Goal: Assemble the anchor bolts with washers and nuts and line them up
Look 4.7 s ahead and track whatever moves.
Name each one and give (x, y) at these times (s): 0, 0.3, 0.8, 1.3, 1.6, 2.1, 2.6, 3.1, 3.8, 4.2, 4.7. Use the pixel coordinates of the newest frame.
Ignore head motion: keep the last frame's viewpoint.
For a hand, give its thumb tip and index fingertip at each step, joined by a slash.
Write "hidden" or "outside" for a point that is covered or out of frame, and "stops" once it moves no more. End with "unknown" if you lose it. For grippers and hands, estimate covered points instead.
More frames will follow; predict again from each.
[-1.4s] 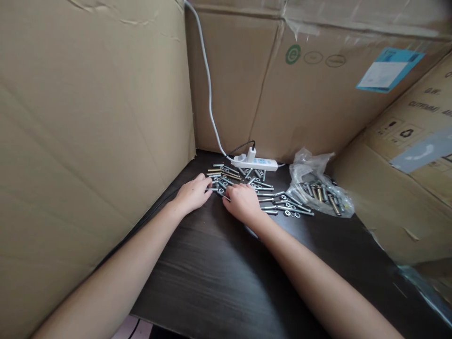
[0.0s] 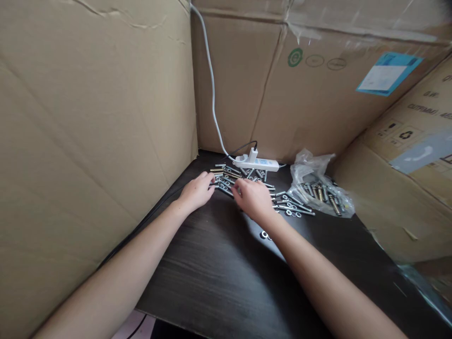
silver hex nut: (263, 234) (263, 234) (262, 234) (262, 232) (251, 231) (218, 191) hidden hidden hidden hidden (217, 190)
silver flat washer: (270, 236) (270, 236) hidden hidden hidden (220, 192) stops
silver anchor bolt: hidden hidden hidden hidden hidden hidden hidden hidden (329, 192) (335, 189) (267, 210)
left hand: (214, 187)/(215, 184) (219, 188)/(218, 188) (220, 190)/(219, 189) (220, 190)/(219, 189) (219, 189)/(219, 188) (209, 185)/(215, 184) (213, 190)/(216, 189) (218, 190)/(216, 192) (219, 190)/(216, 193) (218, 191)/(216, 192) (261, 210)/(260, 207)
right hand: (235, 188)/(238, 191) (284, 230)/(271, 231) (277, 247)/(262, 237) (271, 237)/(263, 236) (259, 234)/(251, 236) (220, 199)/(217, 200) (272, 192)/(268, 190) (332, 204)/(325, 200) (327, 195)/(329, 199) (333, 192)/(333, 191) (276, 219)/(273, 218)

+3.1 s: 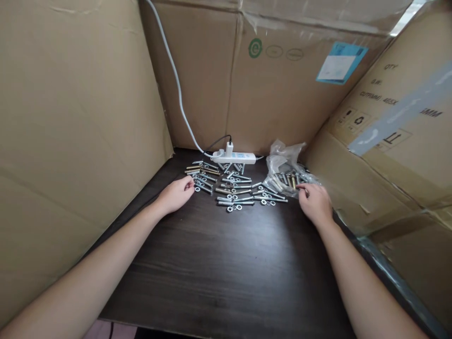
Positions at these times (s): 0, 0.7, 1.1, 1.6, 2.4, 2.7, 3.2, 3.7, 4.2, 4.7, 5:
silver anchor bolt: hidden (302, 180) (305, 177) (239, 203) (239, 207) (242, 209) (241, 215) (243, 215) (245, 217) stops
silver hex nut: hidden hidden hidden (234, 199) (234, 205) (237, 206) (235, 213) (236, 213) (239, 216) stops
left hand: (194, 189)/(192, 191) (194, 189)/(192, 191) (193, 189)/(192, 191) (232, 204)/(233, 201) (232, 211)/(236, 206) (234, 211)/(238, 206) (236, 211)/(232, 220) (235, 219)/(238, 214) (236, 217)/(236, 220) (236, 219)/(238, 216) (236, 212)/(233, 222)
right hand: (303, 191)/(298, 188) (300, 183)/(302, 186) (304, 179)/(305, 179) (247, 211)/(246, 210) (245, 214)/(242, 208) (239, 214)/(238, 206) (239, 219)/(236, 214) (240, 221)/(238, 215) (241, 224)/(236, 217) stops

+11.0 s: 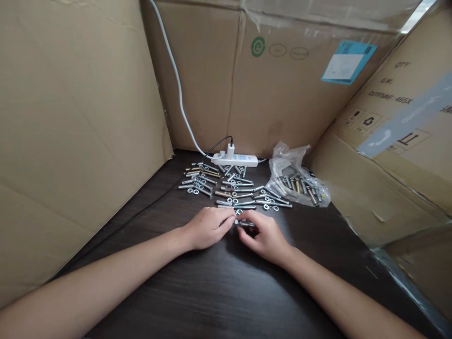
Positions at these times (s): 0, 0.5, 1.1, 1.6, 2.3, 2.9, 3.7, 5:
left hand: (234, 218)/(235, 226) (231, 226)/(228, 234) (234, 224)/(235, 226) (235, 225)/(242, 225) (235, 226)/(244, 224) (236, 227)/(235, 230) (233, 226)/(244, 225) (236, 228)/(234, 231)
right hand: (241, 229)/(237, 223) (241, 232)/(235, 225) (242, 232)/(237, 226) (245, 232)/(242, 228) (245, 232)/(244, 233) stops

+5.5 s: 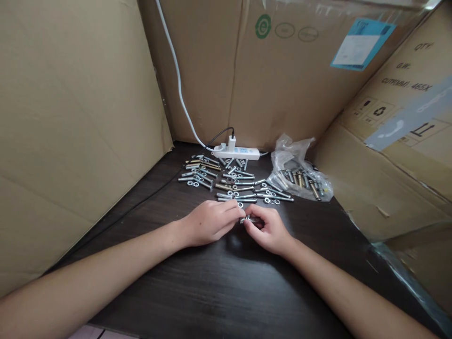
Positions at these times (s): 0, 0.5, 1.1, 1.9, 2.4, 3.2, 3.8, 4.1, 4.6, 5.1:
silver anchor bolt: (252, 220) (250, 222) (251, 221) (249, 222) (247, 214) (242, 217) stops
silver hex nut: (242, 220) (240, 221) (240, 220) (238, 223) (233, 223) (226, 224) stops
silver flat washer: (247, 219) (246, 221) (246, 220) (243, 222) hidden hidden hidden hidden hidden (238, 228)
left hand: (236, 221)/(241, 221) (236, 221)/(233, 227) (236, 222)/(241, 222) (235, 225)/(238, 227) (229, 225)/(227, 228) (232, 224)/(234, 221) (232, 228)/(235, 225) (230, 229)/(235, 225) (231, 229)/(235, 225) (236, 231)/(237, 223)
right hand: (245, 223)/(246, 226) (244, 226)/(244, 226) (245, 225)/(244, 226) (244, 226)/(242, 227) (246, 219)/(244, 217) (241, 224)/(232, 217) (238, 229)/(232, 224) (236, 228)/(231, 223) (244, 224)/(241, 226) (248, 224)/(241, 224)

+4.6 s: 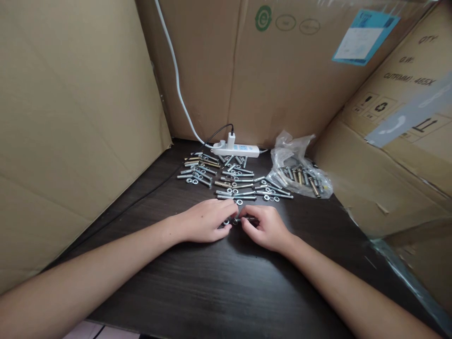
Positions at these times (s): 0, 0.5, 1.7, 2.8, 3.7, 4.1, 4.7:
silver anchor bolt: (244, 219) (242, 217) (239, 214) (238, 204) (267, 202) stops
left hand: (230, 226)/(234, 222) (235, 228)/(236, 220) (233, 219)/(234, 217) (230, 207)/(229, 208) (229, 214)/(234, 213) stops
right hand: (243, 221)/(240, 223) (247, 221)/(240, 221) (238, 218)/(238, 216) (245, 211)/(241, 209) (273, 207)/(270, 203) (276, 206)/(274, 203) (280, 204)/(275, 202)

